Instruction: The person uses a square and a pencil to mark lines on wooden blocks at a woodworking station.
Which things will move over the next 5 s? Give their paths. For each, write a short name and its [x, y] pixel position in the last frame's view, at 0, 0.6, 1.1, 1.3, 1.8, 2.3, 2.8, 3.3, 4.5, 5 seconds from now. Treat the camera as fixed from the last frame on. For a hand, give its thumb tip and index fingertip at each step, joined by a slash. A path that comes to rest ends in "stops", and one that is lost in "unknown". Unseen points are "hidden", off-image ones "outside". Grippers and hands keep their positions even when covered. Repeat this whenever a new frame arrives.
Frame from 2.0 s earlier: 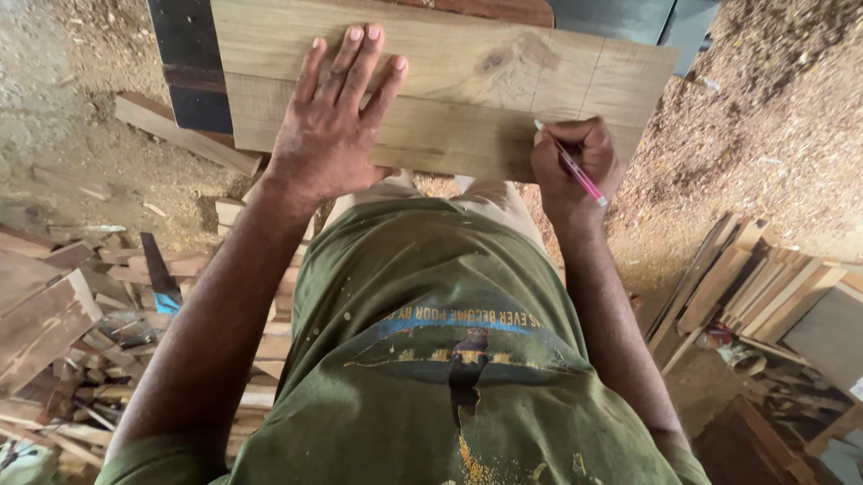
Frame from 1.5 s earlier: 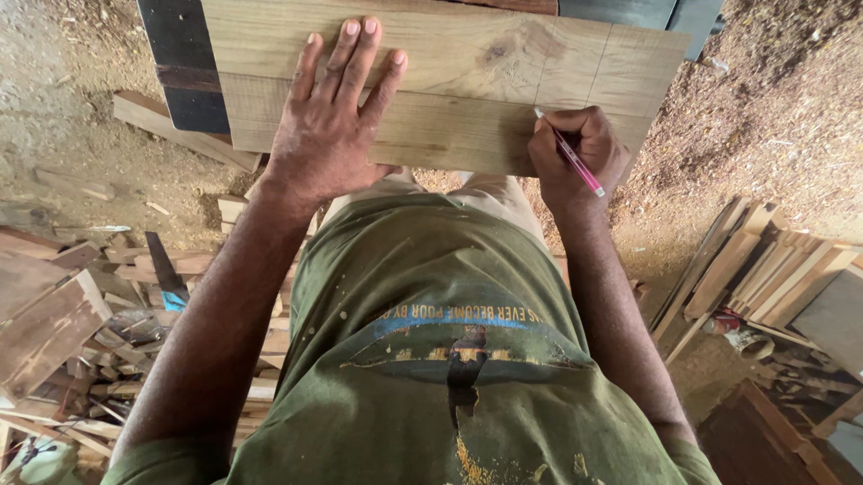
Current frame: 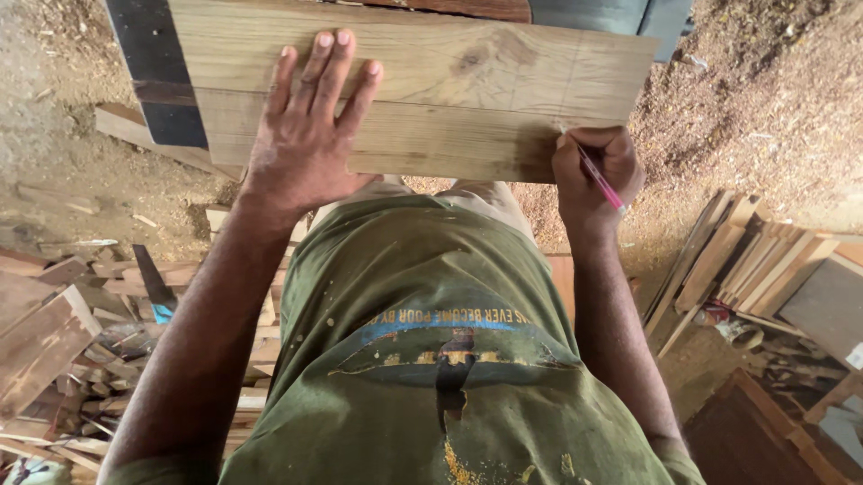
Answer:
pink pencil: [593, 171] [591, 160] [589, 161] [588, 160] [635, 170] [639, 169] [637, 164] [640, 168] [656, 117] outside
long pale wooden block: [411, 139] [407, 135] [406, 136] [404, 134] [395, 133] [400, 135] [397, 133] [394, 135] [369, 30] outside
left hand: [390, 184]/[369, 62] [389, 187]/[370, 63] [388, 186]/[368, 62] [383, 184]/[365, 62] [373, 182]/[362, 59] [371, 178]/[364, 58] [370, 178]/[363, 57] [366, 180]/[355, 58] outside outside
right hand: [567, 138]/[578, 140] [571, 126]/[580, 130] [566, 129]/[576, 130] [567, 130]/[576, 133] [614, 137]/[623, 138] [615, 137]/[620, 138] [614, 134]/[617, 134] [613, 134]/[621, 138] [649, 61]/[639, 48] outside

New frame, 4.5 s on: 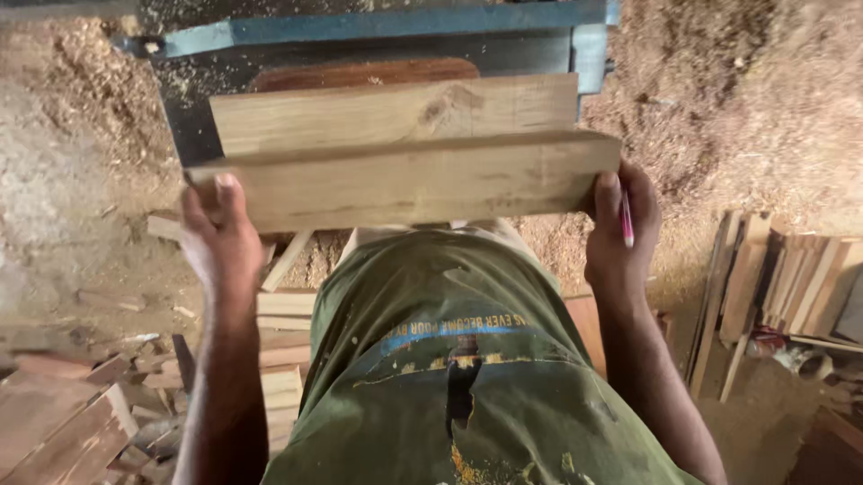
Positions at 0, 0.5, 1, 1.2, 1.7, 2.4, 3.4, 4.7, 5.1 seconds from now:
pink pencil: [626, 216] [633, 20] outside [644, 25] [655, 258] [595, 238] [528, 212] [519, 214] [525, 219]
black metal try square: hidden outside outside outside [701, 143] [368, 148] [484, 205] stops
long pale wooden block: [405, 182] [381, 106] [415, 74] [415, 74] [415, 74] [403, 189] [410, 194] stops
left hand: [228, 175]/[216, 182] [249, 106]/[178, 88] [332, 101]/[305, 70] [394, 108]/[355, 63] [560, 198]/[569, 157] [293, 138]/[293, 125] [477, 168]/[460, 135] stops
right hand: [608, 179]/[600, 170] outside/[628, 5] outside outside [672, 207]/[650, 223] [600, 201]/[609, 178] [513, 197]/[520, 198] [504, 203]/[512, 197] [507, 203]/[512, 199]

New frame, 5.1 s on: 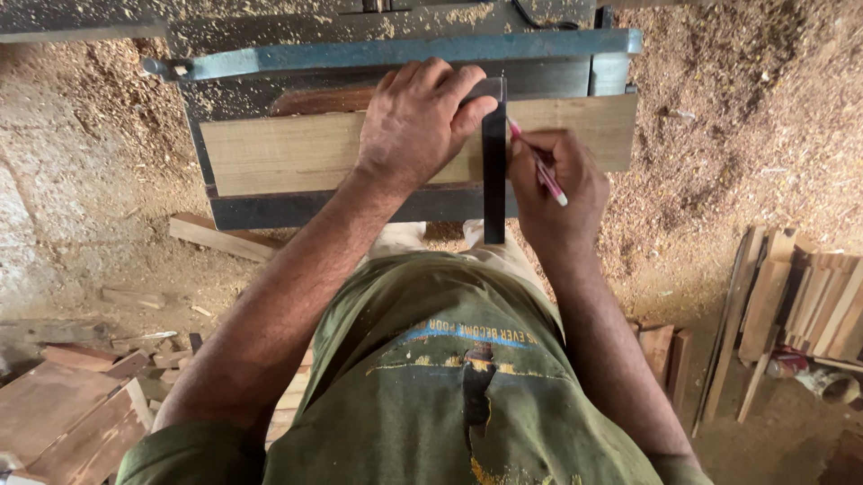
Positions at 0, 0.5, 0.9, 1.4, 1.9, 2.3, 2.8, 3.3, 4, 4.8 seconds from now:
pink pencil: [537, 162] [542, 195] [548, 178] [548, 210] [578, 177] [567, 148] [557, 150] [568, 163] [577, 129] [531, 199]
black metal try square: [495, 145] [493, 145] [491, 148] [487, 147] [521, 144] [526, 141] [527, 140] [523, 143] [524, 142] [444, 154]
long pale wooden block: [421, 145] [421, 142] [418, 147] [417, 146] [402, 151] [406, 150] [406, 151] [403, 154] [400, 155] [395, 154]
left hand: [492, 107]/[473, 75] [494, 106]/[473, 73] [489, 108]/[468, 77] [488, 109]/[467, 76] [522, 102]/[501, 74] [526, 103]/[508, 72] [526, 106]/[509, 74] [524, 107]/[505, 75] [522, 104]/[502, 74] [433, 106]/[412, 85]
right hand: [519, 143]/[525, 140] [523, 181]/[530, 182] [528, 155]/[538, 158] [523, 188]/[528, 191] [562, 158]/[574, 158] [551, 134]/[559, 129] [543, 137]/[556, 130] [549, 139]/[558, 138] [559, 113]/[565, 116] [513, 202]/[530, 177]

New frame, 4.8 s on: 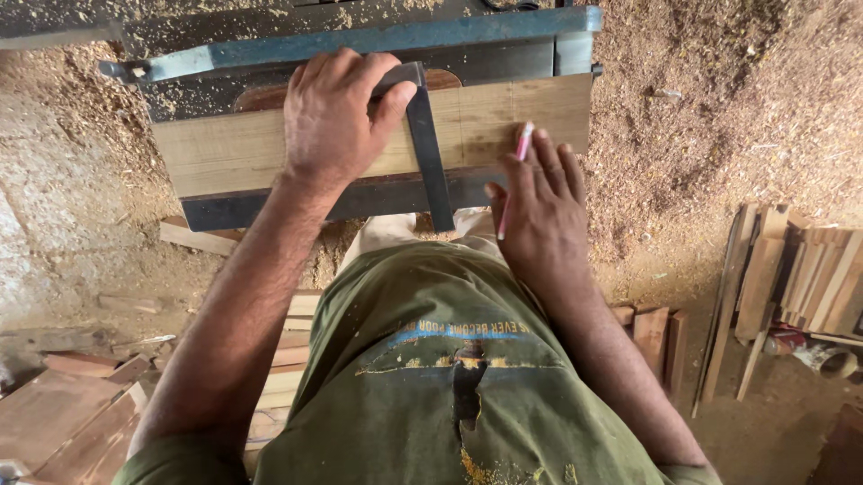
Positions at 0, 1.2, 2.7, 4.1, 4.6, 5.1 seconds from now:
pink pencil: [514, 178] [597, 126] [591, 135] [700, 249] [642, 98] [621, 204]
black metal try square: [426, 135] [548, 123] [545, 130] [700, 211] [652, 66] [620, 156]
long pale wooden block: [378, 137] [374, 128] [371, 132] [384, 95] [404, 109] [422, 142]
left hand: [413, 85]/[391, 65] [544, 77]/[529, 46] [542, 86]/[527, 50] [515, 170]/[541, 114] [496, 202]/[474, 165] [419, 194]/[477, 194]
right hand: [496, 182]/[513, 156] [589, 111]/[592, 102] [579, 117]/[581, 114] [693, 215]/[673, 226] [626, 89]/[620, 83] [592, 187]/[592, 171]

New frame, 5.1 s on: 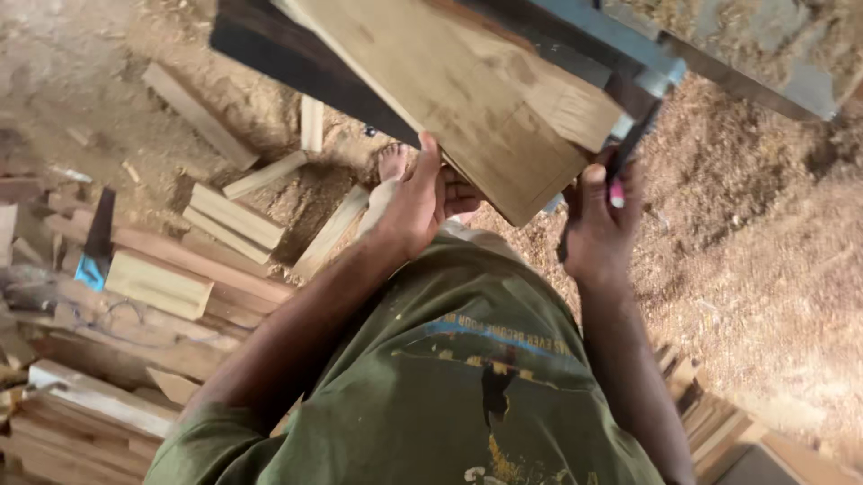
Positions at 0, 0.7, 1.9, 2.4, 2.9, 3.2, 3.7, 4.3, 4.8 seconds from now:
pink pencil: [616, 193] [390, 75] [338, 96] [465, 143] [520, 177] [538, 182] [596, 200] [660, 106] [658, 113]
black metal try square: [628, 145] outside outside [457, 76] [526, 145] [544, 156] [617, 155] [663, 83] [668, 93]
long pale wooden block: [438, 88] outside [189, 42] [301, 69] [357, 68] [354, 68] [400, 71] [406, 18] outside
left hand: [423, 137]/[477, 158] [186, 76]/[247, 95] [161, 131]/[197, 121] [286, 146]/[326, 150] [410, 154]/[422, 157] [448, 191]/[438, 199] [401, 140]/[394, 70] [403, 62]/outside [419, 72]/outside
right hand: [594, 168]/[597, 156] [312, 82]/[346, 40] [245, 114]/[290, 71] [396, 147]/[426, 118] [477, 171]/[504, 154] [475, 193]/[499, 167] [526, 205]/[599, 166] [631, 86]/[634, 95] [604, 91]/[644, 94]

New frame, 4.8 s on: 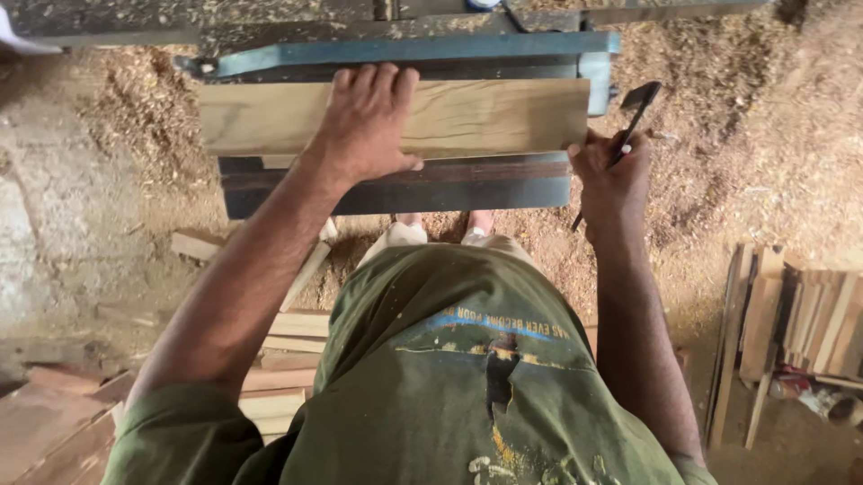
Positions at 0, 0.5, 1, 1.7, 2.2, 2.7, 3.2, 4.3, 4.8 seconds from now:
pink pencil: [626, 148] [632, 142] [639, 155] [544, 204] [607, 215] [551, 239] [389, 193] [370, 111] [387, 98]
black metal try square: [628, 131] [633, 125] [641, 134] [539, 172] [612, 184] [520, 184] [380, 195] [344, 145] [337, 144]
long pale wooden block: [398, 119] [397, 110] [384, 103] [414, 142] [422, 116] [295, 163] stops
left hand: [416, 166]/[408, 64] [415, 161]/[403, 66] [386, 156]/[405, 59] [439, 84]/[339, 43] [405, 169]/[423, 69] [459, 200]/[432, 127] [367, 232]/[383, 209] [369, 114]/[359, 102] [359, 116]/[352, 108]
right hand: [574, 141]/[609, 135] [584, 135]/[610, 130] [600, 137]/[619, 139] [501, 205]/[528, 197] [572, 199]/[586, 201] [507, 216]/[517, 207] [365, 216]/[375, 178] [361, 123]/[358, 110] [376, 111]/[375, 97]

